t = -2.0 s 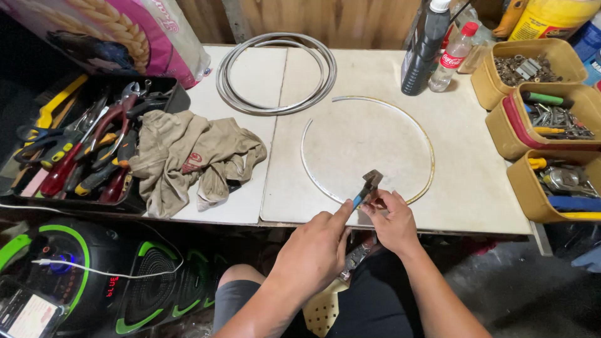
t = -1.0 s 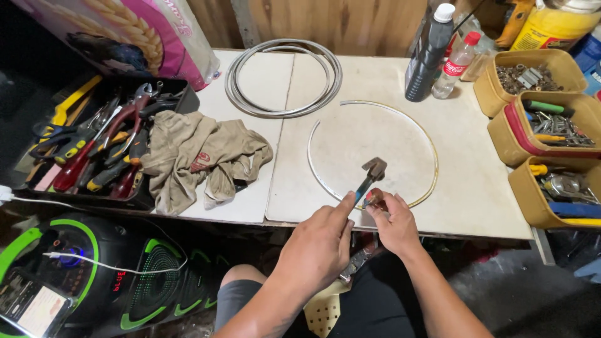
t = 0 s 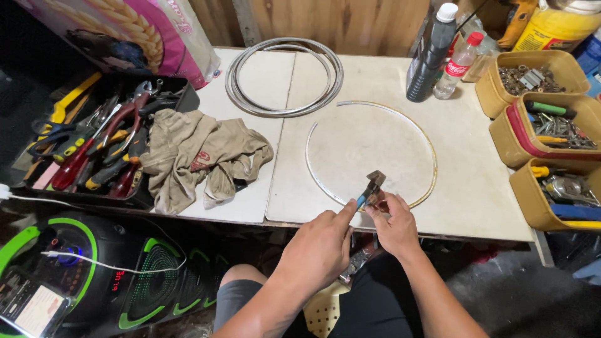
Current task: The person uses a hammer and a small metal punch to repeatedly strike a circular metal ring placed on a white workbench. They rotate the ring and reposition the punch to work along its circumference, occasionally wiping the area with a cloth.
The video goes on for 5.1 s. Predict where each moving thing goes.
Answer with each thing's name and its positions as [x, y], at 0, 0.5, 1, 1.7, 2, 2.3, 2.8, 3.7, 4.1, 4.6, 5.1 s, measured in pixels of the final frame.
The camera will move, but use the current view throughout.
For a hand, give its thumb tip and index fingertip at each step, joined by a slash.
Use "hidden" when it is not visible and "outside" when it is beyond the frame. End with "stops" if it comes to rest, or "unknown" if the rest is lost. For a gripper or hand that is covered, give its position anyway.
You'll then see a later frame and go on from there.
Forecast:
claw hammer with blue handle: [362, 199] [363, 197] [363, 193] [363, 198] [363, 196] [363, 197] [371, 192] [308, 211] [275, 185] [266, 192] [266, 192]
stubby red-handled screwdriver (punch): [375, 199] [373, 200] [372, 200] [374, 200] [375, 198] [374, 199] [375, 200] [381, 196] [399, 187] [394, 188] [391, 173]
open metal ring: [372, 157] [372, 157] [372, 157] [372, 157] [372, 157] [372, 157] [372, 157] [372, 157] [372, 157] [385, 141] [385, 135]
left hand: [350, 232]/[354, 201] [351, 231]/[355, 198] [351, 232]/[354, 195] [349, 231]/[354, 200] [350, 231]/[355, 198] [350, 230]/[356, 198] [355, 232]/[362, 194] [308, 235]/[304, 210] [275, 205]/[274, 186] [334, 189]/[326, 177] [331, 191]/[328, 172]
right hand: [367, 208]/[372, 201] [366, 208]/[371, 200] [367, 210]/[368, 200] [366, 209]/[370, 201] [367, 209]/[371, 200] [364, 208]/[370, 198] [366, 207]/[372, 204] [371, 202]/[376, 195] [389, 196]/[394, 191] [383, 204]/[387, 188] [379, 191]/[383, 172]

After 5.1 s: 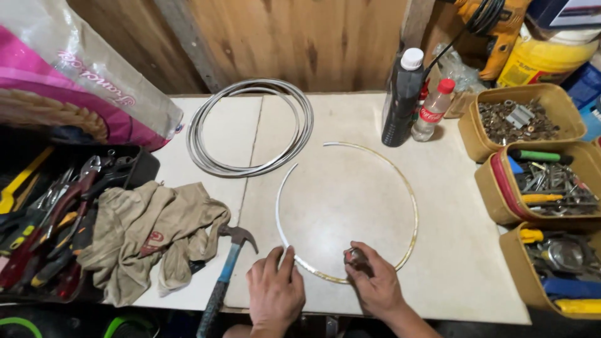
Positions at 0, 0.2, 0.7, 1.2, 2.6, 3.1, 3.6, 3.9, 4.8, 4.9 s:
claw hammer with blue handle: [228, 269] [228, 269] [228, 269] [228, 269] [244, 277] [297, 298] [304, 296] [261, 279] [250, 283] [250, 283]
stubby red-handled screwdriver (punch): [354, 258] [350, 256] [331, 272] [335, 276] [337, 283] [335, 285] [316, 269] [316, 269] [352, 281] [355, 279]
open metal ring: [347, 212] [348, 215] [340, 225] stops
left hand: [295, 269]/[291, 248] [294, 269]/[294, 247] [294, 273]/[292, 253] [292, 273]/[294, 257] [246, 300]/[245, 275] [288, 334]/[292, 294] [293, 335]/[297, 293] [259, 307]/[257, 276] [249, 305]/[241, 283] [249, 306]/[241, 283]
right hand: [348, 268]/[352, 245] [346, 264]/[350, 243] [335, 275]/[334, 263] [335, 278]/[341, 264] [337, 286]/[338, 272] [332, 285]/[339, 274] [333, 283]/[340, 283] [332, 266]/[342, 253] [364, 284]/[361, 266] [366, 282]/[360, 267]

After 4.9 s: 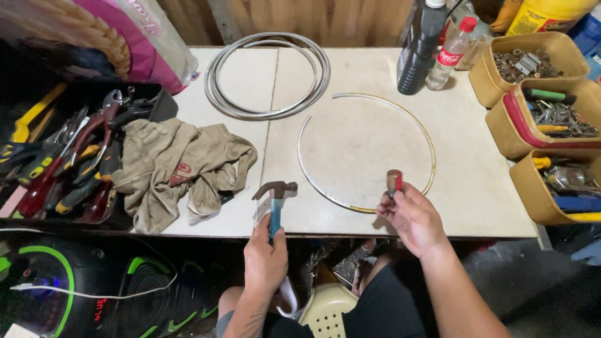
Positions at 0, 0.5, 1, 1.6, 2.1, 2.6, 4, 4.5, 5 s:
claw hammer with blue handle: [275, 217] [267, 196] [262, 206] [262, 206] [262, 206] [263, 201] [289, 247] [286, 254] [311, 235]
stubby red-handled screwdriver (punch): [393, 184] [389, 200] [384, 222] [391, 206] [391, 192] [371, 200] [389, 189] [381, 196] [374, 194]
open metal ring: [366, 152] [366, 152] [373, 161] [401, 155] [375, 145] stops
left hand: [279, 231]/[268, 214] [269, 214]/[266, 197] [354, 238]/[350, 219] [378, 233]/[360, 203] [312, 289]/[315, 274] [274, 228]/[261, 205] [294, 264]/[288, 242] [287, 277]/[283, 254] [311, 257]/[307, 230]
right hand: [397, 197]/[391, 186] [389, 211]/[394, 198] [383, 233]/[388, 216] [388, 217]/[394, 207] [388, 206]/[395, 198] [365, 214]/[365, 195] [380, 196]/[385, 178] [373, 207]/[378, 186] [369, 207]/[373, 187]

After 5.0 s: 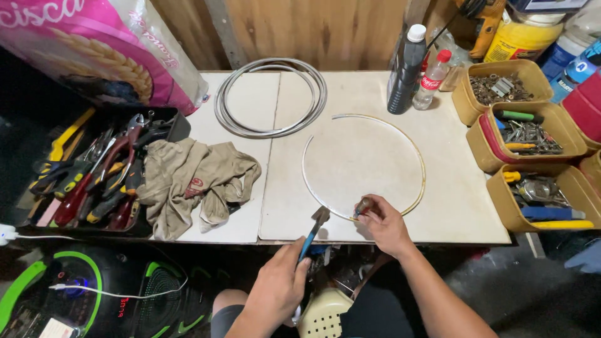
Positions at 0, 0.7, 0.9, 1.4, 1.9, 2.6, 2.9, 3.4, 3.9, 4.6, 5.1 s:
claw hammer with blue handle: [308, 242] [323, 222] [325, 224] [335, 224] [345, 218] [358, 208] [365, 200] [360, 209] [367, 199] [324, 220] [325, 220]
stubby red-handled screwdriver (punch): [363, 207] [373, 196] [371, 198] [373, 198] [372, 200] [373, 200] [373, 201] [375, 202] [375, 201] [374, 198] [370, 200]
open metal ring: [363, 168] [363, 168] [363, 168] [363, 168] [369, 157] stops
left hand: [308, 261]/[304, 238] [321, 242]/[317, 221] [322, 243]/[319, 223] [332, 243]/[328, 222] [343, 237]/[339, 218] [355, 227]/[352, 206] [362, 224]/[358, 195] [355, 229]/[351, 207] [362, 223]/[357, 196] [323, 235]/[318, 217] [322, 237]/[318, 218]
right hand: [360, 217]/[364, 200] [370, 205]/[374, 187] [369, 208]/[372, 189] [370, 206]/[372, 191] [370, 209]/[369, 194] [369, 209]/[368, 196] [369, 208]/[368, 204] [370, 210]/[363, 201] [370, 209]/[364, 203] [369, 204]/[370, 194] [367, 207]/[367, 198]

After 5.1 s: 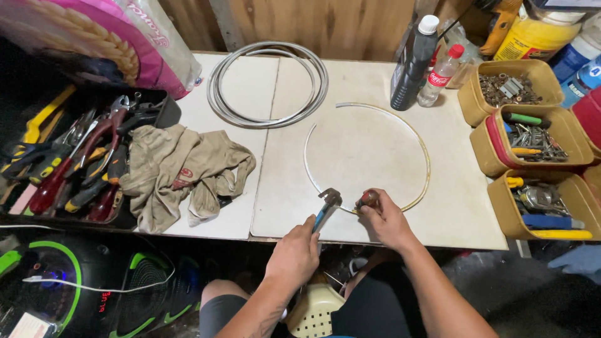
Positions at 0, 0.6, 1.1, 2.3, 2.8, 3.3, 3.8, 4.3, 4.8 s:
claw hammer with blue handle: [320, 218] [320, 218] [320, 219] [360, 203] [359, 203] [355, 208] [314, 229] stops
left hand: [316, 236]/[313, 216] [317, 236]/[313, 216] [317, 236]/[313, 216] [352, 234]/[351, 200] [350, 233]/[349, 200] [347, 231]/[345, 205] [311, 247]/[307, 227] stops
right hand: [364, 207]/[364, 197] [363, 208]/[362, 195] [363, 208]/[363, 194] [360, 211]/[358, 204] [360, 212]/[357, 203] [356, 215]/[355, 210] [364, 208]/[361, 202] stops

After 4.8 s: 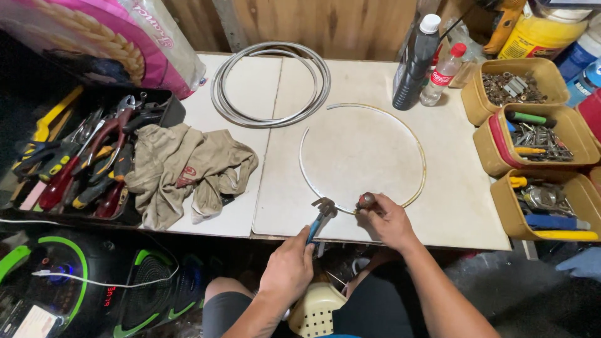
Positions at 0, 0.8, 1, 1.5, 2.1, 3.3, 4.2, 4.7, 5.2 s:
claw hammer with blue handle: [314, 229] [317, 226] [324, 217] [325, 225] [326, 224] [326, 224] [327, 219] [354, 206] [346, 217]
left hand: [311, 246]/[308, 227] [313, 245]/[310, 223] [320, 238]/[317, 214] [321, 248]/[318, 226] [321, 246]/[319, 223] [321, 245]/[318, 225] [322, 239]/[318, 218] [343, 235]/[342, 206] [337, 243]/[336, 214]

